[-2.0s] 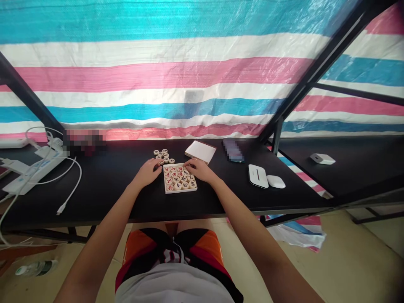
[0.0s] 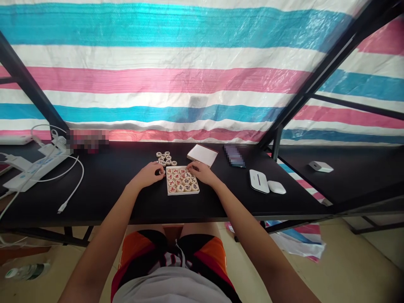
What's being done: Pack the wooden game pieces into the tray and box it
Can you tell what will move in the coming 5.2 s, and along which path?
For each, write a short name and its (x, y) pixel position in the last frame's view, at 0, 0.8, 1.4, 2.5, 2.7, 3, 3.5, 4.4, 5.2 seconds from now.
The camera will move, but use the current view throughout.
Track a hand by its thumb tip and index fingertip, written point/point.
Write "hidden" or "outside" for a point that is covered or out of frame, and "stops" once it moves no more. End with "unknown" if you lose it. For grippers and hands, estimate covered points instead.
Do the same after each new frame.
round wooden game piece: (161, 172) (161, 168) (157, 163) hidden hidden hidden hidden hidden hidden
round wooden game piece: hidden hidden (174, 183) (163, 172) (162, 174) (162, 172) (161, 168) hidden hidden
left hand: (164, 176)/(162, 176) (163, 170)/(165, 168) (179, 190)/(177, 182) (163, 175)/(163, 171) (163, 178)/(163, 174) (163, 176)/(163, 171) (162, 171)/(164, 172) (162, 173)/(165, 172) (165, 170)/(165, 172)

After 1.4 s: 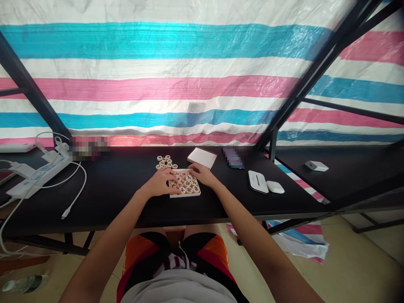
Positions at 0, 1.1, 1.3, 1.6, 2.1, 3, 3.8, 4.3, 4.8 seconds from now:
round wooden game piece: (176, 185) (164, 175) (164, 177) (164, 176) (163, 171) hidden hidden hidden hidden
round wooden game piece: hidden hidden hidden hidden hidden (188, 176) (187, 172) (192, 166) (191, 168)
left hand: (180, 192)/(178, 185) (165, 178)/(164, 175) (165, 181)/(165, 177) (165, 179)/(164, 175) (164, 174)/(165, 175) (164, 176)/(166, 175) (167, 173)/(167, 176) (169, 175)/(169, 172) (169, 175)/(169, 172)
right hand: (190, 171)/(188, 170) (191, 171)/(188, 171) (191, 171)/(188, 171) (191, 171)/(189, 171) (191, 171)/(188, 171) (188, 176)/(186, 170) (188, 174)/(188, 172) (192, 168)/(192, 167) (200, 170)/(194, 170)

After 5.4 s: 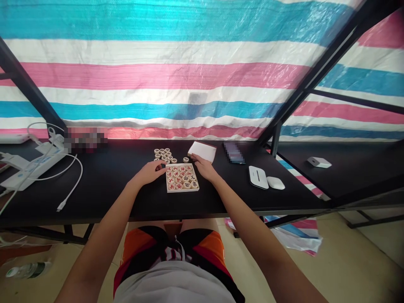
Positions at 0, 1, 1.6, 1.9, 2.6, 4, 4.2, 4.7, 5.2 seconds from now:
round wooden game piece: hidden hidden (187, 175) (187, 176) (188, 168) (194, 161) (194, 161) (185, 157) (181, 157)
right hand: (195, 161)/(189, 154) (188, 161)/(183, 157) (186, 172)/(185, 163) (188, 178)/(184, 163) (189, 175)/(187, 169) (196, 163)/(197, 163) (196, 164)/(196, 164) (193, 162)/(189, 157) (187, 166)/(184, 162)

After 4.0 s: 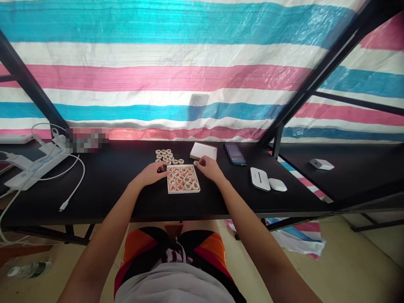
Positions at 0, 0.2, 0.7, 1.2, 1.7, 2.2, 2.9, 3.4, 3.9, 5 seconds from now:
round wooden game piece: (196, 162) (196, 162) (187, 158) (183, 158) stops
round wooden game piece: hidden hidden hidden hidden (190, 175) (189, 169) (196, 163) (190, 159) (187, 159) (183, 159)
right hand: (197, 164)/(198, 164) (198, 165)/(198, 165) (195, 163)/(190, 158) (189, 167)/(186, 163) (186, 176)/(183, 169) (187, 172)/(185, 168) (196, 166)/(197, 164) (197, 163)/(191, 162) (190, 162)/(186, 159) (193, 187)/(185, 165)

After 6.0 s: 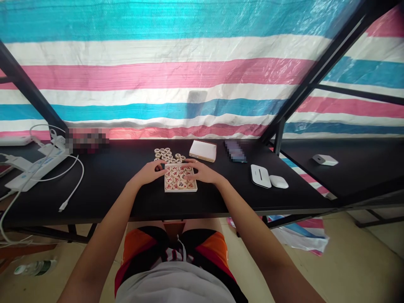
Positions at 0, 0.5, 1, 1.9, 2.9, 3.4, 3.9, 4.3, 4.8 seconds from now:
round wooden game piece: (189, 178) (187, 172) (196, 160) (188, 158) (183, 159) hidden hidden hidden hidden
round wooden game piece: hidden (181, 184) (181, 184) (181, 184) (181, 184) (181, 183) (181, 180) (180, 177) (182, 168)
right hand: (184, 178)/(180, 168) (184, 175)/(181, 169) (194, 162)/(194, 158) (194, 165)/(189, 162) (193, 163)/(185, 158) (182, 185)/(178, 168) (181, 182)/(178, 172) (180, 180)/(177, 175) (183, 171)/(182, 167)

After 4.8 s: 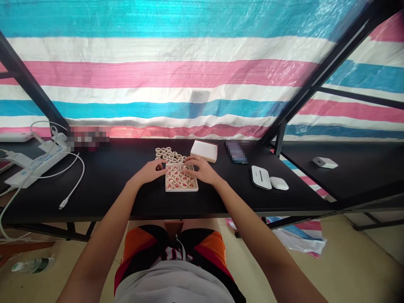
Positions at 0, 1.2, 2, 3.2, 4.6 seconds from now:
round wooden game piece: (184, 167) (191, 162) (184, 159) stops
right hand: (184, 171)/(183, 166) (194, 165)/(190, 164) (197, 166)/(185, 161) (197, 168)/(184, 162) (192, 162)/(188, 162)

